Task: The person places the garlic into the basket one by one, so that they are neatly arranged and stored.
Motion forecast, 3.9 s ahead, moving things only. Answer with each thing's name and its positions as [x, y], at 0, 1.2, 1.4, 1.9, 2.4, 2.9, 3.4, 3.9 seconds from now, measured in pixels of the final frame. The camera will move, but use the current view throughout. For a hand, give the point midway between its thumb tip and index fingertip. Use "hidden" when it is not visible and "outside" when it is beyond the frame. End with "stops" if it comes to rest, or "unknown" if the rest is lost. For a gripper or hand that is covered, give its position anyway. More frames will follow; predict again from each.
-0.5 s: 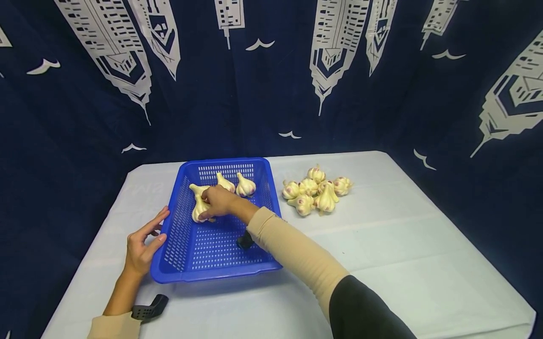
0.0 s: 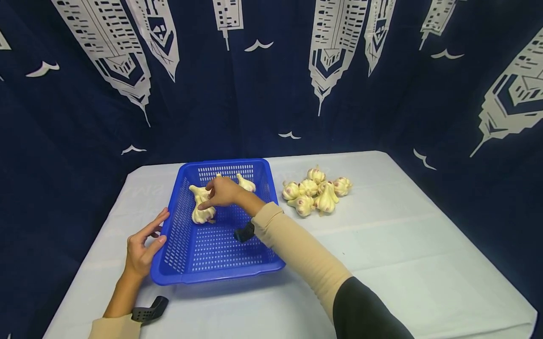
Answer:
right hand: [209, 201] [239, 171] [248, 174] [267, 179] [285, 183] [299, 190] [306, 196] [305, 201]

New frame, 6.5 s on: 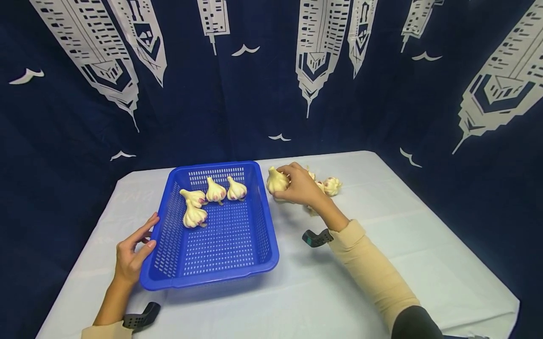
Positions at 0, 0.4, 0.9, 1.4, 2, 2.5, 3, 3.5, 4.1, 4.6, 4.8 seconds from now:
garlic bulb: [277, 182] [266, 179] [253, 179] [238, 179] [220, 183] [211, 197] [214, 209] [215, 209] [217, 208] [225, 209] [225, 209]
right hand: [280, 183] [271, 180] [259, 180] [244, 183] [225, 187] [218, 200] [222, 209] [223, 210] [225, 201] [230, 187] [232, 184]

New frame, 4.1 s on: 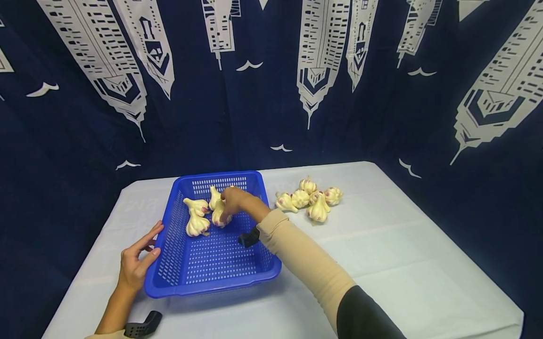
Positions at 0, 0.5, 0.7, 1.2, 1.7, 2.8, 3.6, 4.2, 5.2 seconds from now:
garlic bulb: [318, 211] [318, 211] [318, 211] [318, 211] [318, 211] [318, 211] [319, 211] [318, 211] [312, 196]
right hand: [228, 210] [233, 196] [235, 193] [253, 185] [278, 183] [322, 195] [324, 208] [324, 211] [318, 199]

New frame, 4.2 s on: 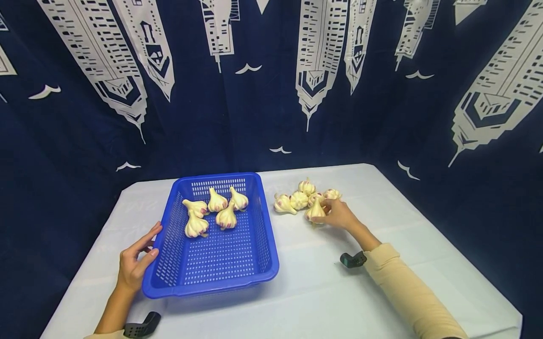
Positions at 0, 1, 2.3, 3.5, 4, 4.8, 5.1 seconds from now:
garlic bulb: [316, 213] [310, 198] [262, 190] [240, 208] [239, 213] [238, 219] [241, 219]
right hand: [322, 213] [316, 201] [270, 192] [250, 210] [249, 213] stops

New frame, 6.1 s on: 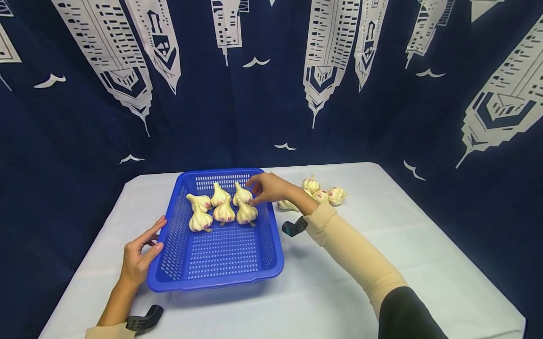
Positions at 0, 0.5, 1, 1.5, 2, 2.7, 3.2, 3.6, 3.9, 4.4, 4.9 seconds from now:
garlic bulb: [286, 204] [286, 204] [286, 204] [286, 204] [286, 204] [282, 201] [283, 199] [289, 197] [289, 193] [288, 189] [283, 188]
right hand: [255, 196] [269, 190] [280, 188] [291, 189] [293, 193] [286, 200] [287, 197] [290, 196] [291, 193] [289, 190] [285, 187]

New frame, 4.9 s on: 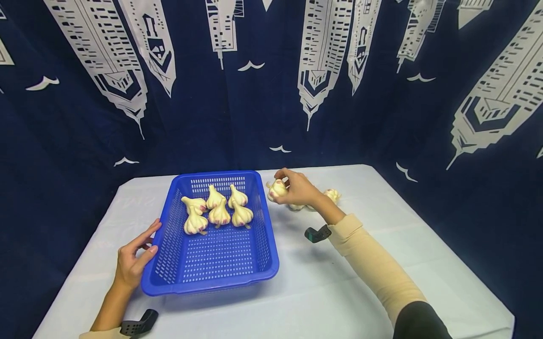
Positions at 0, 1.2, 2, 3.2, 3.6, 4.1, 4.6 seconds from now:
garlic bulb: [277, 190] [272, 190] [259, 194] [235, 196] [219, 203] [202, 210] [192, 228]
right hand: [280, 189] [275, 193] [261, 195] [237, 199] [224, 206] [210, 215] [202, 231]

